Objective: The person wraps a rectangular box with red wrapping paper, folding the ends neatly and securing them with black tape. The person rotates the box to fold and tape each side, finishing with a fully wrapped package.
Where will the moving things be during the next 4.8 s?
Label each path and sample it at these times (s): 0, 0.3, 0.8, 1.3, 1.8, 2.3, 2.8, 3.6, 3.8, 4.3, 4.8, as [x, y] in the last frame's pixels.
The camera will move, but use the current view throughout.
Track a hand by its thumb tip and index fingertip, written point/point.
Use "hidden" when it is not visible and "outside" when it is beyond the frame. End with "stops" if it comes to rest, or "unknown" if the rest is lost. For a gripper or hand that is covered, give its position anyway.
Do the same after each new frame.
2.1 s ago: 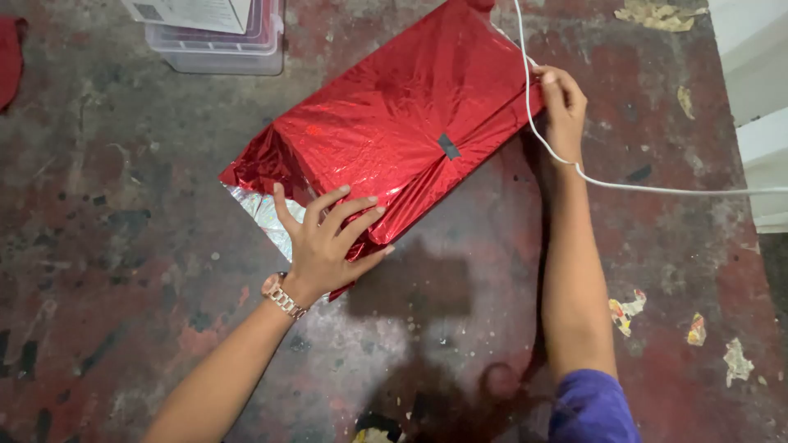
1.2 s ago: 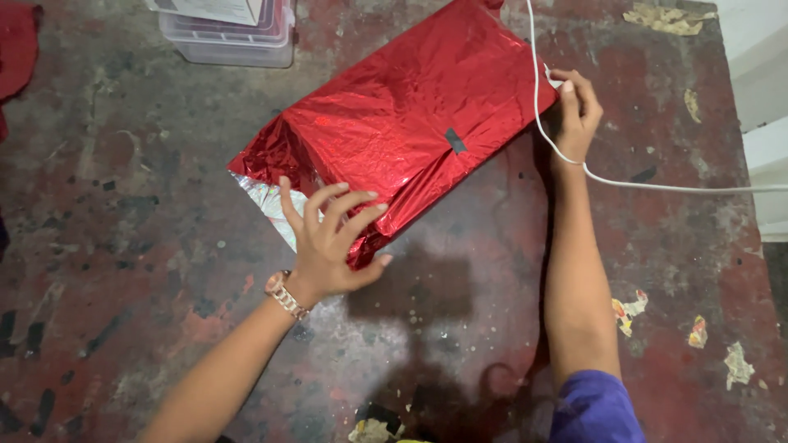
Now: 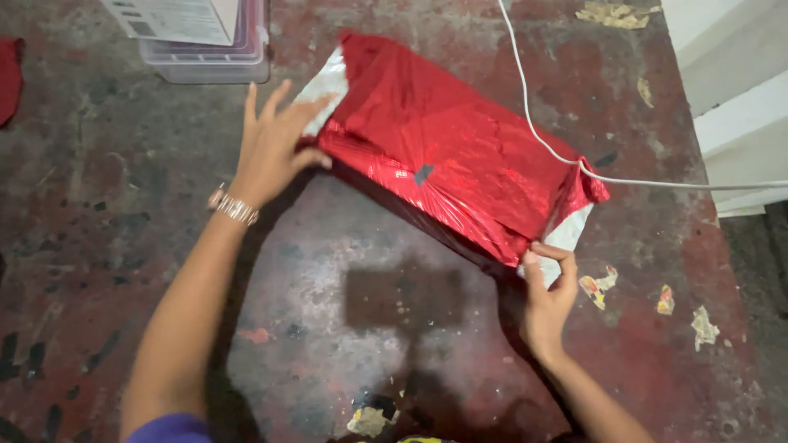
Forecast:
box wrapped in red foil paper: [446, 153] [448, 147] [445, 147] [413, 115] [413, 116] stops
left hand: [333, 165]/[331, 93] [343, 117]/[314, 92] [421, 201]/[391, 175] [337, 128]/[337, 112] [359, 210]/[338, 190] [357, 223]/[345, 206] [362, 233]/[356, 209] [364, 225]/[343, 193] [364, 225]/[341, 196] [381, 209]/[333, 192] [364, 226]/[356, 203]
right hand: [530, 257]/[536, 253] [621, 185]/[627, 169] [554, 178]/[555, 162] [469, 189]/[486, 171] [459, 210]/[488, 185] [462, 232]/[486, 214] [450, 245]/[446, 218] [456, 234]/[466, 225] [460, 238]/[473, 210] [457, 243]/[444, 213] [449, 245]/[449, 209]

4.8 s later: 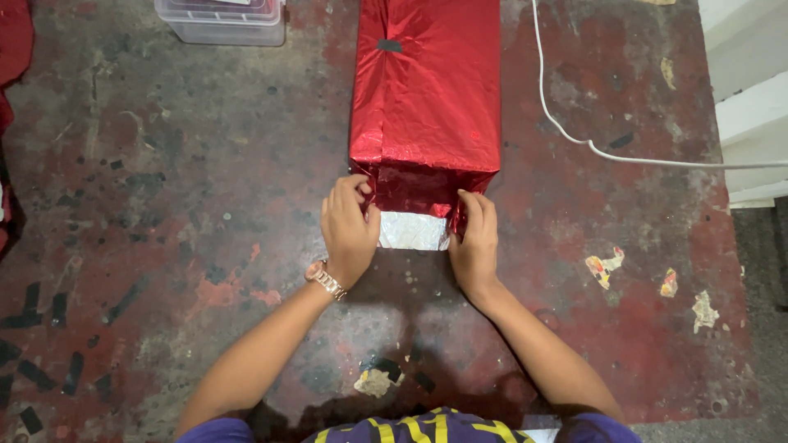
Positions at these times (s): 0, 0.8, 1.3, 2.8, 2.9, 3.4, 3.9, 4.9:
left hand: [372, 206]/[365, 182] [378, 218]/[389, 179] [378, 214]/[392, 181] [388, 220]/[383, 178] [389, 220]/[391, 184] [426, 239]/[442, 206] [451, 252]/[459, 201] [454, 238]/[447, 193]
right hand: [459, 228]/[462, 191] [455, 219]/[439, 190] [454, 225]/[442, 198] [468, 215]/[464, 197] [473, 212]/[468, 198] [464, 211]/[492, 210] [474, 217]/[500, 194] [454, 218]/[480, 186]

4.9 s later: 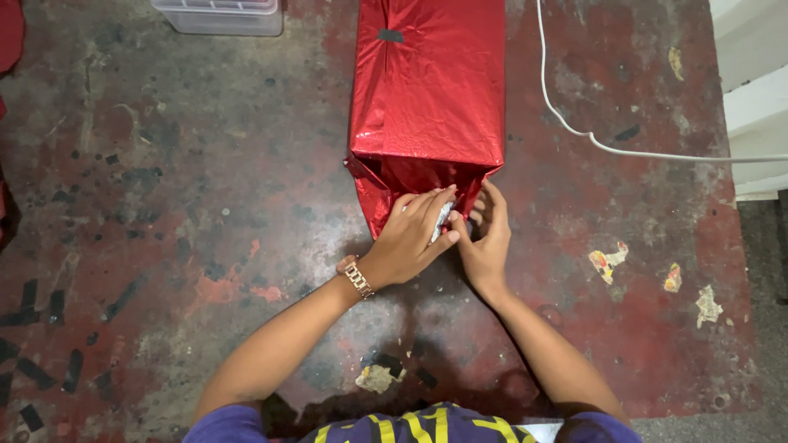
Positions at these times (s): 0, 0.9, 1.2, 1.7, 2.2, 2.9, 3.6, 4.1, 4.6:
left hand: [455, 235]/[449, 189] [437, 210]/[438, 180] [379, 186]/[378, 174] [396, 200]/[395, 172] [401, 217]/[405, 198] [391, 208]/[397, 197] [392, 184]/[396, 172] [397, 169]/[395, 161] [392, 188]/[398, 183]
right hand: [455, 214]/[482, 182] [449, 217]/[457, 186] [447, 216]/[448, 190] [444, 222]/[440, 188] [436, 220]/[438, 191] [452, 229]/[452, 189] [466, 184]/[465, 175] [463, 177]/[463, 172] [467, 185]/[463, 186]

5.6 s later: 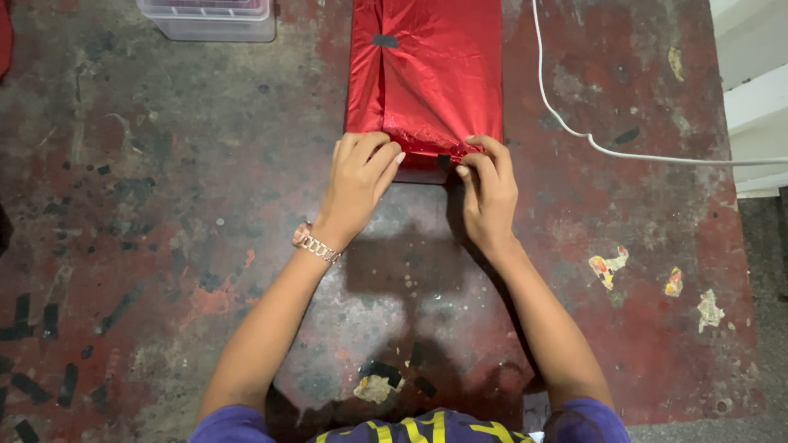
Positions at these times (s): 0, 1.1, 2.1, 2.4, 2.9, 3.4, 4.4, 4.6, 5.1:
left hand: [400, 161]/[397, 149] [400, 157]/[392, 153] [393, 149]/[377, 149] [392, 151]/[395, 138] [400, 162]/[421, 141] [400, 164]/[421, 142] [339, 137]/[331, 110] [314, 137]/[311, 115] [336, 142]/[331, 115]
right hand: [462, 165]/[465, 160] [462, 164]/[466, 161] [457, 171]/[444, 154] [460, 177]/[439, 148] [453, 170]/[439, 142] [442, 159]/[439, 141] [517, 154]/[525, 133] [523, 150]/[521, 133] [506, 154]/[512, 134]

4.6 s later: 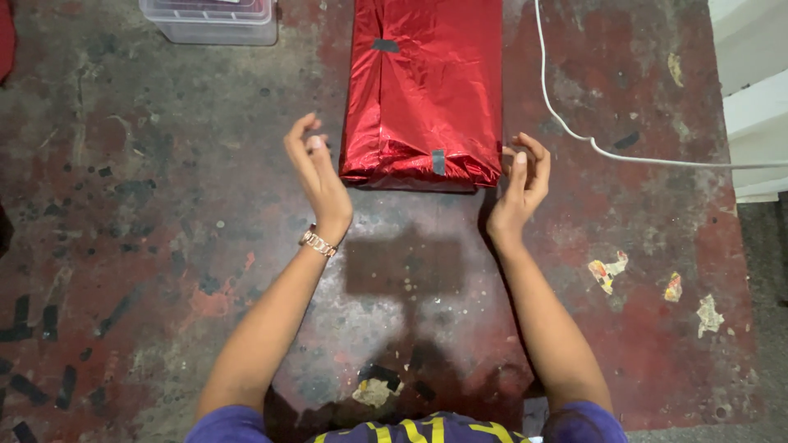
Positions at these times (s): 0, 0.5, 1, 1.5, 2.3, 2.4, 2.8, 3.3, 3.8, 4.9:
box wrapped in red foil paper: [425, 81] [423, 79] [406, 99] [395, 104] [393, 102] [393, 102] [407, 106] [400, 116] [398, 119] [436, 134]
left hand: [316, 140]/[313, 117] [338, 145]/[333, 118] [280, 115]/[290, 96] [289, 144]/[256, 129] [369, 198]/[311, 168] [374, 197]/[312, 169] [315, 163]/[263, 128] [358, 185]/[350, 171] [384, 195]/[405, 176] [383, 148]/[367, 103]
right hand: [523, 154]/[522, 137] [506, 159]/[513, 139] [426, 222]/[431, 204] [487, 139]/[506, 115] [525, 79]/[528, 61] [523, 80]/[528, 62] [519, 142]/[536, 131] [541, 127]/[553, 107] [502, 54]/[489, 45] [512, 178]/[530, 164]

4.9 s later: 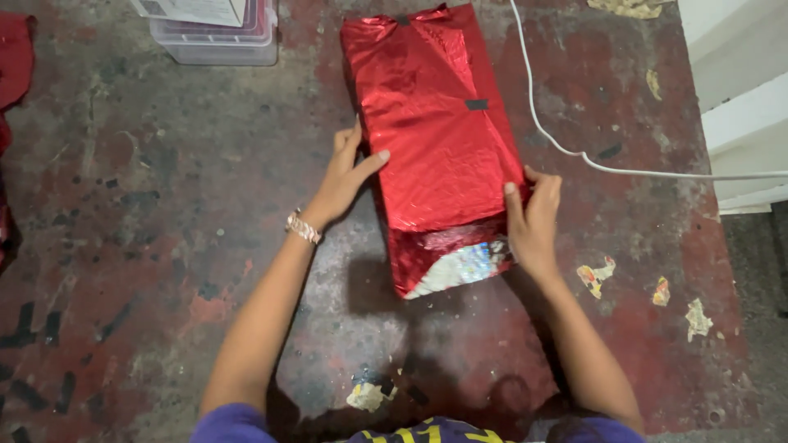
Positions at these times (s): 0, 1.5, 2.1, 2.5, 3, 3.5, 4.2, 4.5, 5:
box wrapped in red foil paper: [433, 143] [425, 121] [426, 109] [426, 110] [424, 113] stops
left hand: [383, 158]/[367, 114] [377, 197]/[346, 157] [363, 207]/[351, 189] [362, 216]/[351, 194] [366, 238]/[331, 203] [369, 219]/[323, 184] [361, 211]/[346, 201] [358, 222]/[345, 207] [370, 236]/[367, 214]
right hand: [508, 184]/[526, 171] [459, 198]/[497, 180] [475, 198]/[501, 190] [477, 217]/[498, 203] [477, 237]/[501, 207] [489, 237]/[515, 196] [466, 203]/[502, 197] [467, 216]/[497, 207] [471, 235]/[462, 209]

